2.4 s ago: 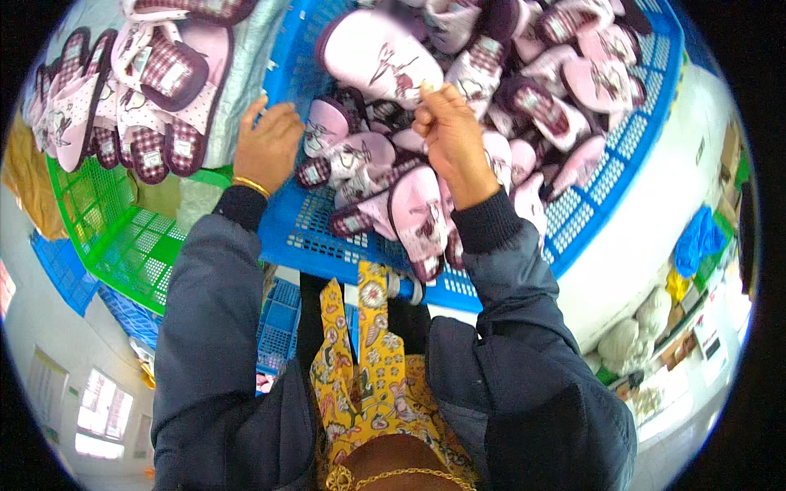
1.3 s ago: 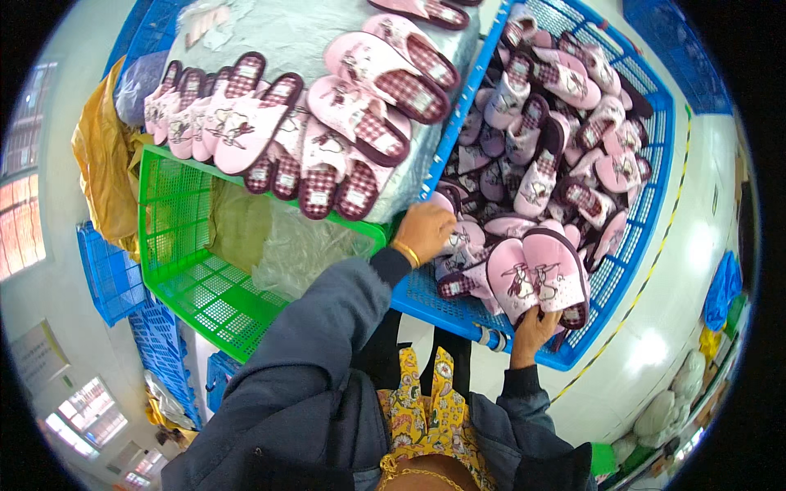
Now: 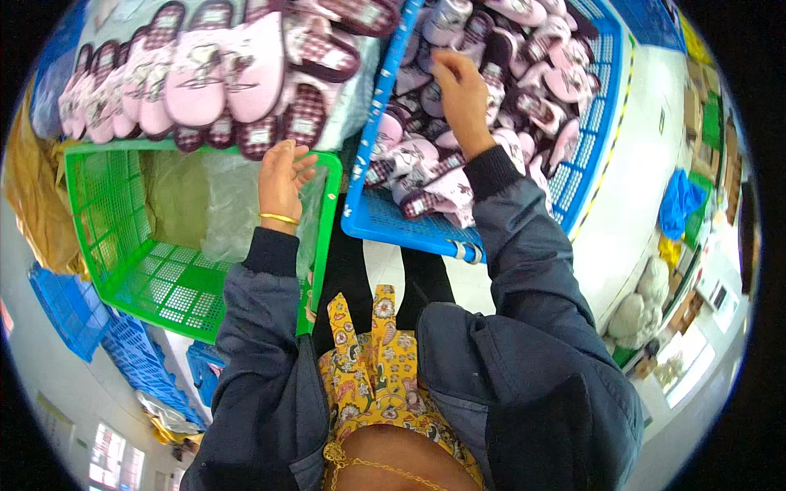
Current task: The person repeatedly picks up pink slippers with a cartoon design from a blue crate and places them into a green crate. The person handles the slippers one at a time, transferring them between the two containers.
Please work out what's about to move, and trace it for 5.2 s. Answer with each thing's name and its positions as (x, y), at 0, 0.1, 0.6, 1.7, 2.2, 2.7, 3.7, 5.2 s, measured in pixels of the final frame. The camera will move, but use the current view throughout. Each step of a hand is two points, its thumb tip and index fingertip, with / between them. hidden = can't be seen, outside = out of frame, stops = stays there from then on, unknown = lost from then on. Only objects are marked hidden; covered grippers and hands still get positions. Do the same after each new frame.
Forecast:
pink cartoon slipper: (440, 194) (440, 194) (440, 194) (419, 176) (405, 163) (388, 158) (435, 162) (372, 54)
pink cartoon slipper: hidden hidden hidden hidden hidden hidden (493, 177) outside
left hand: (287, 142)/(294, 143) (309, 148)/(313, 146) (390, 155)/(395, 142) (393, 182)/(388, 174) (385, 175)/(376, 169) (379, 179)/(368, 172) (421, 186)/(415, 173) (383, 177)/(390, 166)
right hand: (436, 65)/(435, 54) (467, 98)/(468, 90) (452, 216)/(459, 210) (447, 207)/(453, 198) (441, 183)/(443, 176) (404, 112)/(404, 104) (525, 171)/(520, 160) (448, 40)/(433, 22)

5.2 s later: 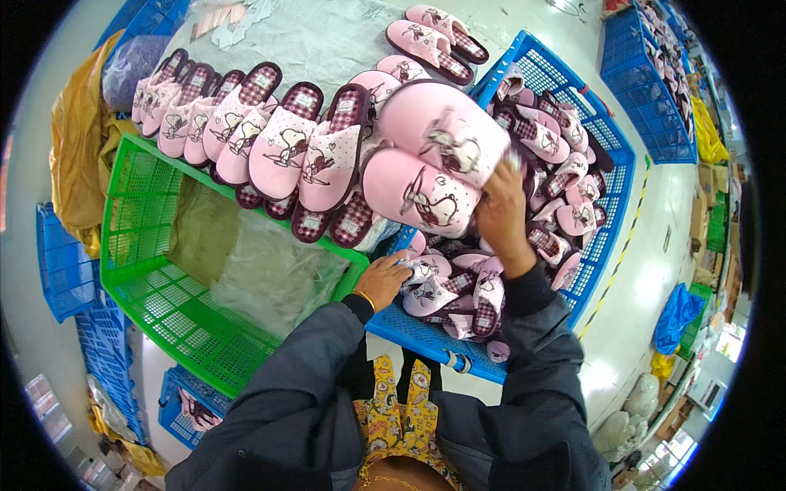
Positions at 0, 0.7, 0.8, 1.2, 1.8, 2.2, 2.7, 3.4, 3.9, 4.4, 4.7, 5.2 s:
pink cartoon slipper: (421, 194) (370, 113) (372, 110) (366, 90) stops
pink cartoon slipper: (447, 129) (421, 131) (421, 132) (412, 113) stops
pink cartoon slipper: hidden hidden hidden hidden hidden hidden (455, 224) (448, 232) (430, 244) (477, 298) (514, 298) (516, 288)
left hand: (400, 282)/(408, 274) (412, 286)/(415, 281) (411, 286)/(414, 280) (409, 282)/(412, 278) (395, 277)/(401, 271) (393, 283)/(402, 275) (389, 287)/(400, 279) (392, 284)/(401, 277) (392, 276)/(399, 270) stops
right hand: (478, 186)/(470, 169) (396, 91)/(384, 86) (389, 95)/(379, 90) (420, 74)/(401, 62) (450, 232)/(453, 226) (450, 211)/(454, 207) (455, 217)/(458, 214) (446, 219)/(452, 224) (433, 269)/(436, 265) (479, 319)/(474, 312) (516, 314)/(514, 310) (504, 308)/(507, 313)

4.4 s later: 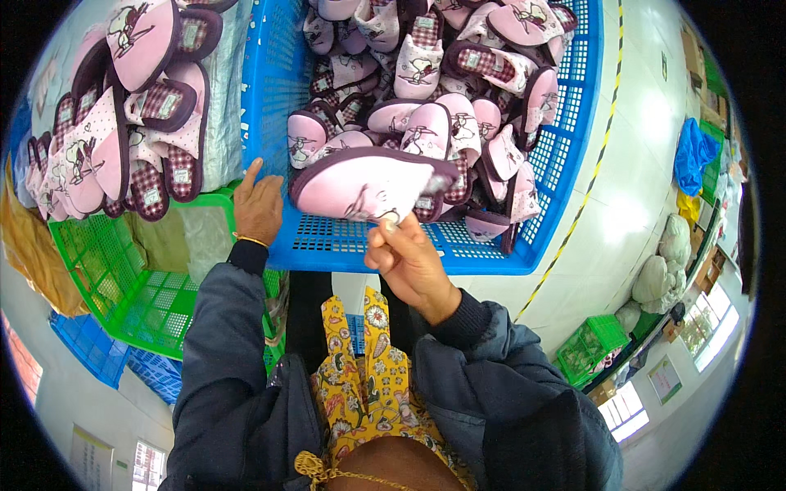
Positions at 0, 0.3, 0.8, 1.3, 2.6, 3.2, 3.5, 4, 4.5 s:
pink cartoon slipper: (88, 61) (88, 61) (88, 61) (88, 61) (88, 61) (88, 61) (88, 61) (119, 44) (101, 55)
pink cartoon slipper: (142, 39) (142, 39) (142, 39) (142, 39) (142, 39) (165, 8) (152, 27) (157, 79) (165, 26)
pink cartoon slipper: (372, 187) (460, 160) (468, 142) (477, 130) outside stops
pink cartoon slipper: (425, 133) (425, 133) (425, 133) (431, 138) outside outside outside hidden hidden
left hand: (275, 192)/(280, 180) (275, 192)/(280, 178) (278, 191)/(281, 178) (290, 190)/(291, 179) (306, 198)/(308, 188) (308, 195)/(311, 186) (297, 211)/(302, 199) (99, 24)/(103, 25) (91, 32)/(89, 47)
right hand: (388, 217)/(381, 208) (473, 182)/(468, 177) (459, 175)/(466, 180) (446, 154)/(462, 157) outside (125, 16)/outside (114, 26)/(129, 12) (126, 87)/(133, 74) (131, 36)/(139, 21)

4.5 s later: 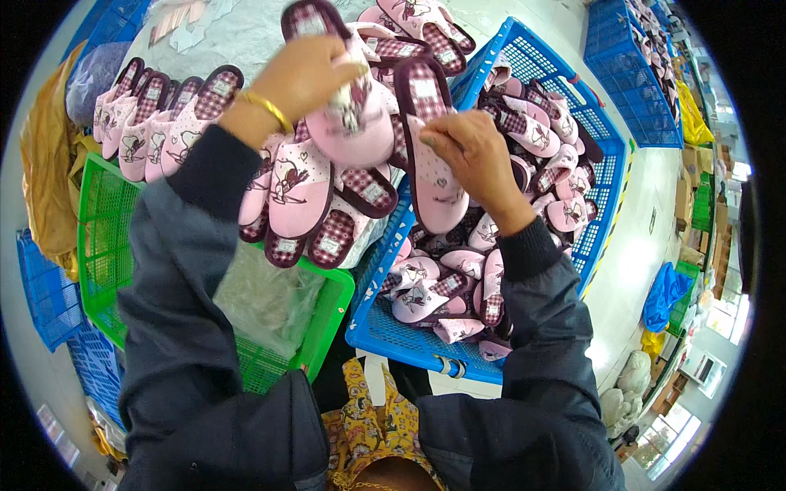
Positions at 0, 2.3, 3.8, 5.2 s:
pink cartoon slipper: (345, 98) (336, 135) stops
pink cartoon slipper: (432, 150) (397, 121) stops
pink cartoon slipper: hidden hidden (439, 194) (486, 185)
left hand: (360, 71)/(332, 73) (392, 243)/(395, 239) stops
right hand: (420, 139)/(429, 133) (464, 190)/(467, 181) (438, 212)/(441, 207) (501, 194)/(496, 197)

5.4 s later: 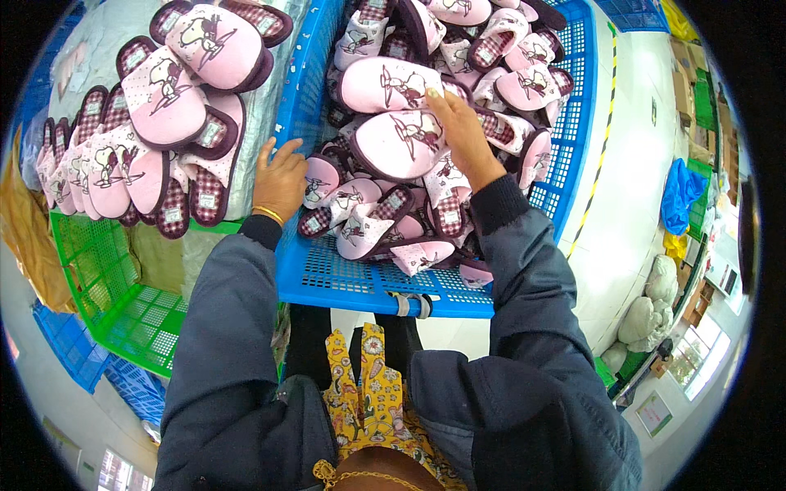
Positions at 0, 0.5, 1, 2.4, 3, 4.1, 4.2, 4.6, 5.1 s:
pink cartoon slipper: (395, 86) (388, 129) outside hidden hidden hidden hidden hidden hidden
pink cartoon slipper: (400, 144) (369, 195) outside hidden hidden hidden hidden hidden hidden
pink cartoon slipper: (447, 194) (447, 194) (447, 194) (446, 175) (445, 170) (384, 195) (382, 203) (382, 201) (380, 208)
left hand: (300, 175)/(305, 167) (308, 198)/(308, 191) (317, 204)/(320, 197) (297, 203)/(300, 195) (289, 201)/(293, 193) (295, 203)/(298, 195) (297, 204)/(299, 195) (360, 198)/(341, 181) (366, 219)/(350, 202)
right hand: (426, 97)/(418, 103) (407, 156)/(403, 163) outside (413, 190)/(416, 187) (456, 173)/(456, 179) (413, 176)/(434, 166) (409, 176)/(431, 164) (412, 164)/(416, 154) (403, 198)/(393, 173)

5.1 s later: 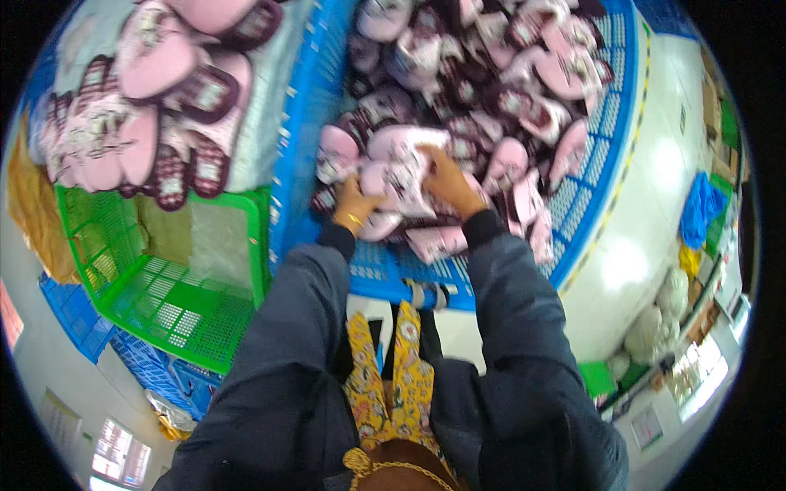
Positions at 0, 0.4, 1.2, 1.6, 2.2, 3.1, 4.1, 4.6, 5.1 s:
pink cartoon slipper: (399, 188) (385, 183) (112, 61) (117, 67) stops
pink cartoon slipper: (409, 144) (407, 132) outside hidden hidden hidden hidden hidden hidden
pink cartoon slipper: hidden hidden hidden hidden (380, 105) (387, 108) (398, 175) (416, 230) (384, 207)
left hand: (383, 199)/(367, 179) (326, 199)/(324, 174) (320, 201)/(330, 191) (317, 196)/(323, 185) (299, 201)/(304, 192) (288, 214)/(299, 199) (297, 200)/(302, 189) (334, 207)/(335, 193) (361, 209)/(370, 185)
right hand: (424, 179)/(416, 150) (420, 167)/(423, 143) (158, 7)/outside (143, 17)/outside (401, 131)/(405, 130) (368, 121)/(374, 122) (417, 188)/(429, 189) (432, 240)/(437, 230) (390, 229)/(395, 221)

